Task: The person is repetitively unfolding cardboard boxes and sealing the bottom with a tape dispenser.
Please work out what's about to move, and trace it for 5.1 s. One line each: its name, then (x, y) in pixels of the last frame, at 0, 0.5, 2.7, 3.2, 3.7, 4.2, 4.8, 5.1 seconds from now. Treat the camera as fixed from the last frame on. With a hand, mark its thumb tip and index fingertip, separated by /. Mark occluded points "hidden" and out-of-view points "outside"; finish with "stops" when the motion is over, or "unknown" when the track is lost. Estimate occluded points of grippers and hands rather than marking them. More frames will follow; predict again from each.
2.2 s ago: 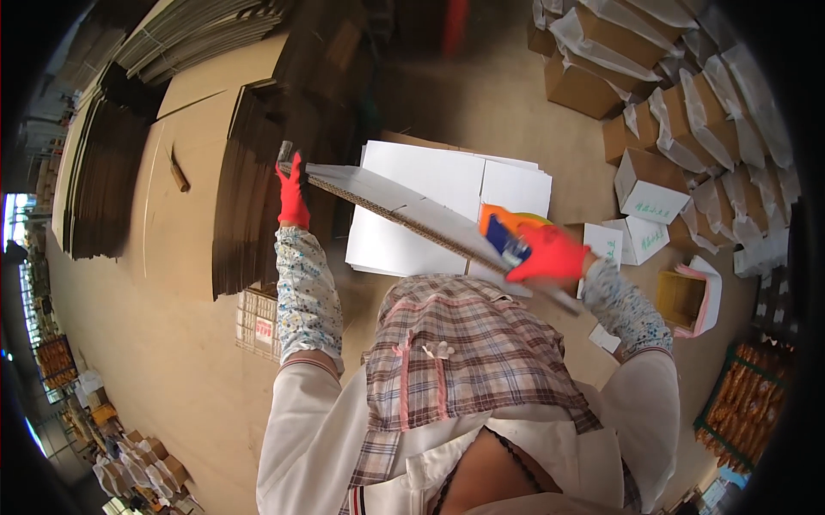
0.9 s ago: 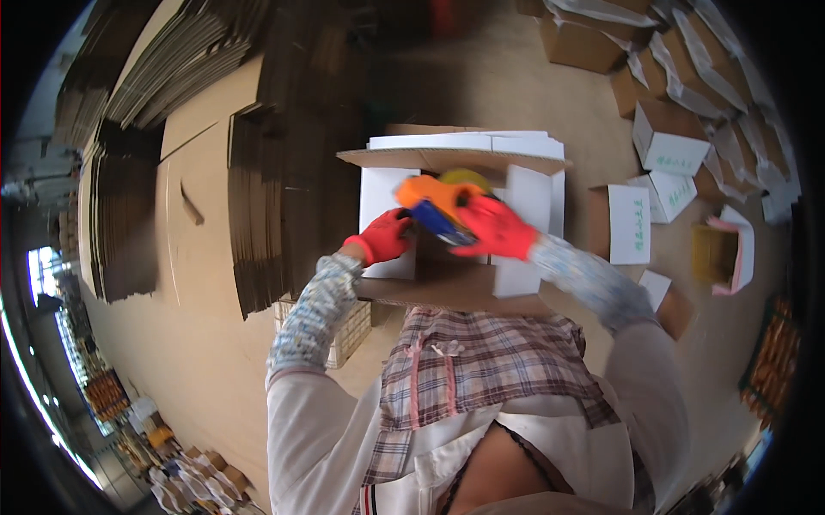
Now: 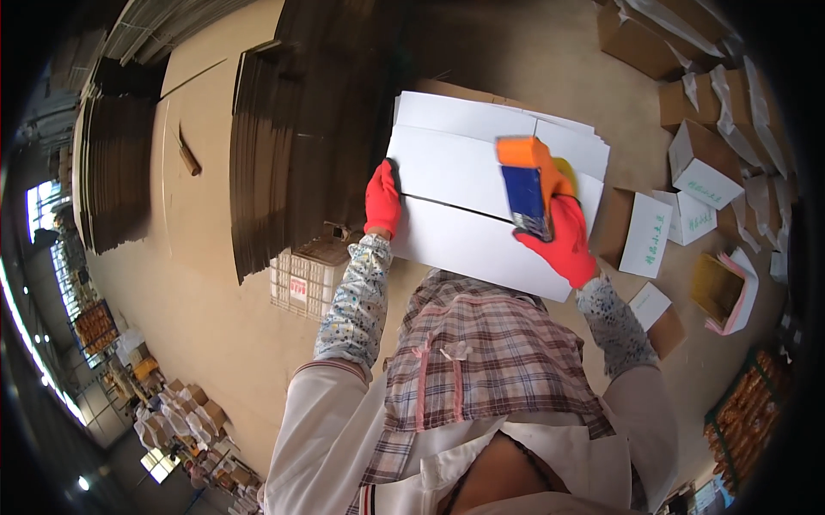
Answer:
orange and blue tape dispenser: (532, 184) (435, 202) (571, 329) (601, 220) (591, 226) (611, 241) (550, 247) (620, 186)
white cardboard box with green print: (490, 216) (483, 195) (643, 214) (704, 267) stops
white cardboard box with green print: (496, 118) (496, 118) (496, 118) (494, 173) (491, 174) (496, 163) (467, 231) (466, 211)
left hand: (390, 172)/(389, 165) (390, 237)/(391, 197) (508, 202)/(521, 199) (404, 174)/(382, 170) (390, 164)/(366, 163) (353, 162)/(351, 155) (326, 137)/(322, 118) (340, 168)/(325, 143)
right hand: (522, 237)/(541, 208) (472, 223)/(457, 207) (584, 304)/(574, 310) (588, 211)/(598, 222) (580, 215)/(587, 227) (630, 235)/(622, 227) (548, 306)/(563, 245) (592, 234)/(623, 196)

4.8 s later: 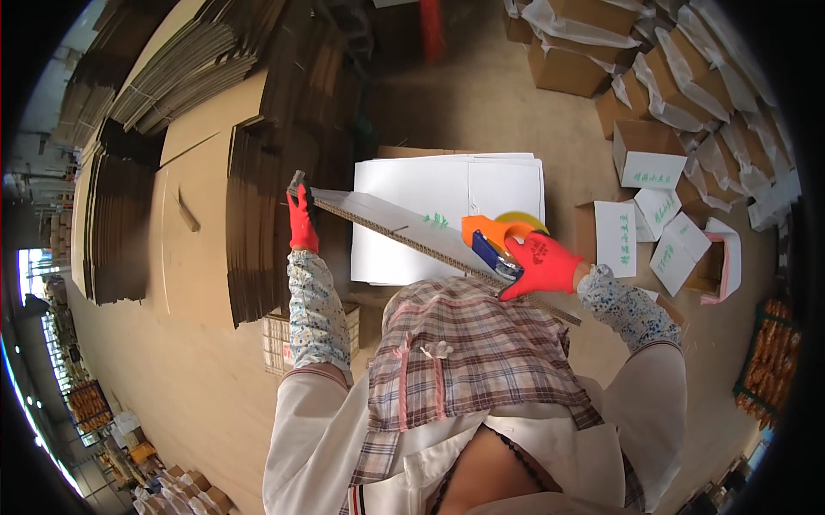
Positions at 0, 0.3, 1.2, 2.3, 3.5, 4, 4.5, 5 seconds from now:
orange and blue tape dispenser: (499, 243) (545, 175) (451, 209) (409, 196) (450, 230) (423, 210) (429, 193) (505, 116)
white cardboard box with green print: (419, 234) (414, 218) (461, 217) (435, 179) (389, 172) (393, 191) (385, 187) (378, 170)
left hand: (304, 192)/(300, 178) (317, 217)/(304, 197) (419, 244)/(416, 225) (362, 199)/(358, 189) (355, 253)/(353, 249) (408, 254)/(373, 210) (412, 253)/(381, 213) (406, 252)/(374, 211)
right hand: (511, 293)/(511, 240) (533, 223)/(551, 184) (468, 249)/(472, 221) (438, 212)/(430, 201) (493, 228)/(469, 207) (454, 188)/(440, 187) (461, 177)/(446, 180) (521, 115)/(491, 101)

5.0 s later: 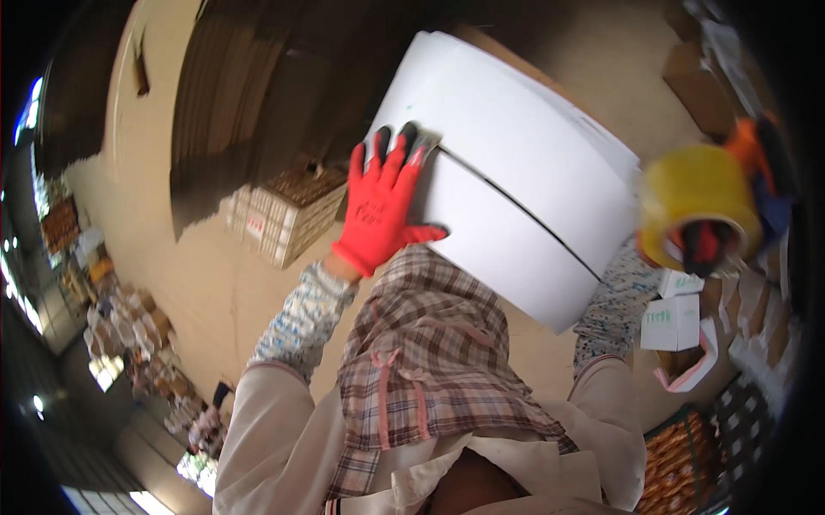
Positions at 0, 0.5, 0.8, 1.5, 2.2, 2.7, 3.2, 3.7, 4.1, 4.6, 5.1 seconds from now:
orange and blue tape dispenser: (713, 203) (711, 218) (690, 234) (510, 234) (464, 190) (470, 195) (612, 293) (576, 285) (573, 300) (602, 274) (613, 277)
white cardboard box with green print: (516, 206) (511, 182) (498, 179) (499, 178) (492, 197) (509, 208) (511, 200) (499, 192) (666, 280) (677, 332) (677, 332)
white cardboard box with green print: (547, 104) (547, 104) (547, 104) (547, 104) (547, 104) (547, 104) (547, 104) (547, 104) (547, 104) (509, 162) (470, 217)
left hand: (442, 229)/(424, 149) (546, 216)/(599, 280) (565, 233)/(595, 252) (325, 129)/(333, 116) (380, 103)/(374, 99) (406, 112)/(399, 100) (401, 105)/(389, 95) (399, 129)/(407, 141) (485, 145)/(468, 123) (376, 112)/(371, 98) (304, 117)/(270, 86)
right hand: (729, 231)/(715, 164) (660, 266)/(653, 191) (648, 276)/(645, 194) (572, 313)/(564, 227) (486, 221)/(485, 185) (499, 210)/(492, 203) (622, 294)/(617, 286) (587, 275)/(584, 266) (580, 293)/(573, 290) (617, 269)/(616, 261) (600, 328)/(617, 291)

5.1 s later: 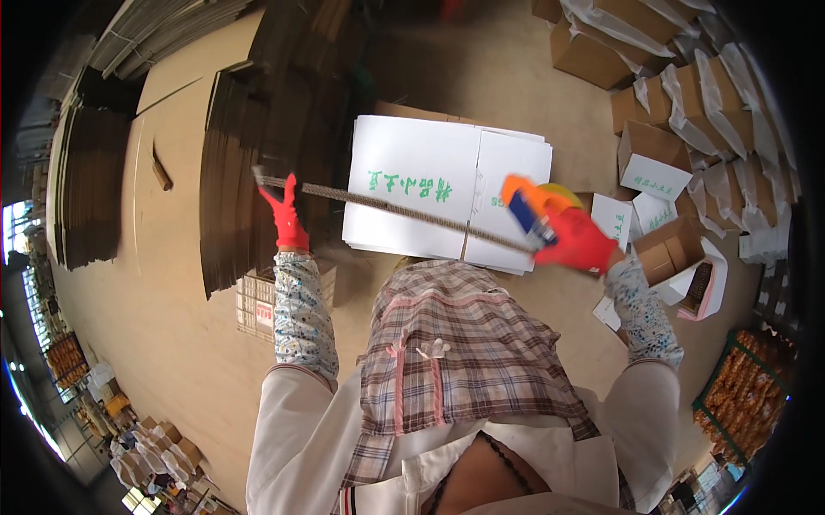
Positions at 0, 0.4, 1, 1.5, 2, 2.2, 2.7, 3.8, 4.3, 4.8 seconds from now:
orange and blue tape dispenser: (535, 210) (540, 200) (506, 78) (431, 180) (531, 122) (455, 185) (398, 208) (412, 212) (554, 243) (540, 312)
white cardboard box with green print: (412, 215) (401, 226) (450, 208) (446, 207) (441, 205) (448, 211) (450, 209) (446, 211) (436, 217) (535, 210)
left hand: (291, 182)/(264, 172) (297, 224)/(280, 205) (393, 209)/(387, 191) (374, 256)/(368, 230) (329, 173)/(347, 164) (352, 170)/(351, 171) (361, 235)/(365, 198) (351, 192)/(342, 187) (350, 190)/(345, 184) (430, 217)/(442, 218)
right hand: (545, 247)/(550, 221) (537, 237)/(560, 194) (492, 141)/(516, 106) (439, 220)/(448, 197) (506, 152)/(527, 137) (453, 229)/(461, 197) (426, 215)/(414, 208) (435, 234)/(421, 205) (548, 234)/(548, 238) (552, 291)/(537, 301)

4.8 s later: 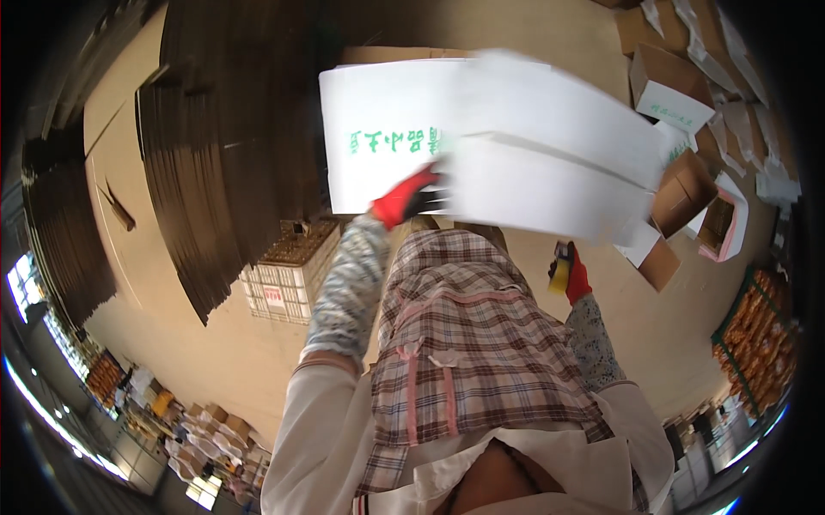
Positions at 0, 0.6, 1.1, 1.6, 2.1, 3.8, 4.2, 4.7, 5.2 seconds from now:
orange and blue tape dispenser: (561, 268) (574, 162) (607, 165) (561, 148) (526, 46) (353, 159) (359, 202) (378, 184) (584, 214)
white cardboard box with green print: (548, 152) (668, 134) stops
white cardboard box with green print: (412, 135) (433, 136) (388, 176) (417, 218) (438, 240) (396, 141) (408, 137) (405, 158) (447, 174)
left hand: (424, 180)/(440, 177) (331, 145)/(324, 149) (235, 171)/(223, 154) (269, 198)/(256, 179) (303, 233)/(284, 205) (285, 163)/(290, 142) (273, 199)/(288, 186) (332, 166)/(323, 157) (326, 165)/(317, 155)
right hand: (573, 244)/(557, 255) (558, 150)/(571, 162) (623, 155)/(614, 143) (547, 203)/(561, 142) (502, 122)/(535, 80) (405, 169)/(379, 159) (428, 228)/(400, 196) (389, 201)/(382, 169) (593, 228)/(579, 203)

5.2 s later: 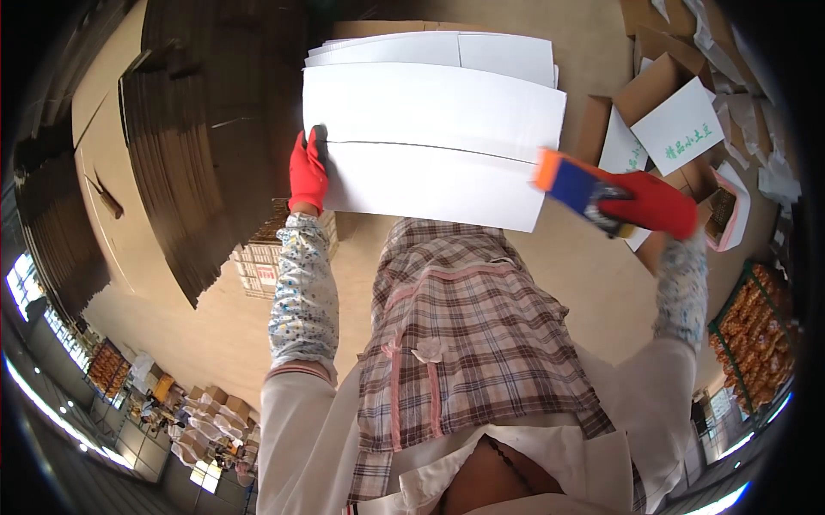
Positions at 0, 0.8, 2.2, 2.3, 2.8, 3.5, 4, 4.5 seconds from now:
orange and blue tape dispenser: (583, 192) (546, 188) (579, 117) (545, 133) (568, 123) (513, 157) (379, 71) (458, 105)
white cardboard box with green print: (432, 145) (436, 145) (612, 301) stops
white cardboard box with green print: (438, 51) (438, 51) (414, 170) (412, 169) (400, 179) (448, 143) (435, 137) (450, 138)
left hand: (312, 140)/(304, 130) (305, 144)/(325, 143) (244, 147)/(217, 141) (256, 145)/(223, 135) (260, 201)/(239, 181) (397, 170)/(393, 134) (349, 131)/(319, 100) (323, 107)/(321, 97)
right hand: (592, 207)/(577, 180) (547, 182)/(550, 177) (586, 146)/(578, 123) (553, 188)/(560, 137) (535, 180)/(577, 124) (524, 212)/(517, 168) (440, 131)/(449, 87) (458, 161)/(464, 115)

